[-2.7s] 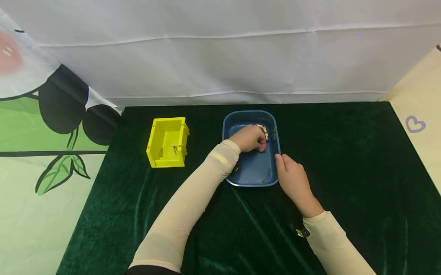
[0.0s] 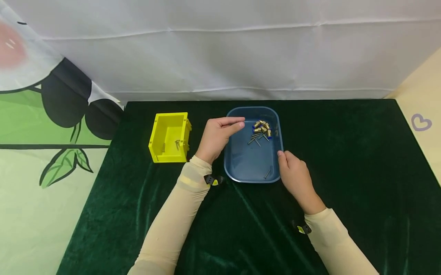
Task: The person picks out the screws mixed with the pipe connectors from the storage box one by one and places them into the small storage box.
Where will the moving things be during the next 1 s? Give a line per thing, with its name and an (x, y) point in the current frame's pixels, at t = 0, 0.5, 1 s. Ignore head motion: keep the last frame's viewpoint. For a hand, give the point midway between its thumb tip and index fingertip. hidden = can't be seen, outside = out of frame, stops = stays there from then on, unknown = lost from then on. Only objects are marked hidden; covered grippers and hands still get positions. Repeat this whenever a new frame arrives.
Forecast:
left hand: (237, 122) (248, 124) unknown

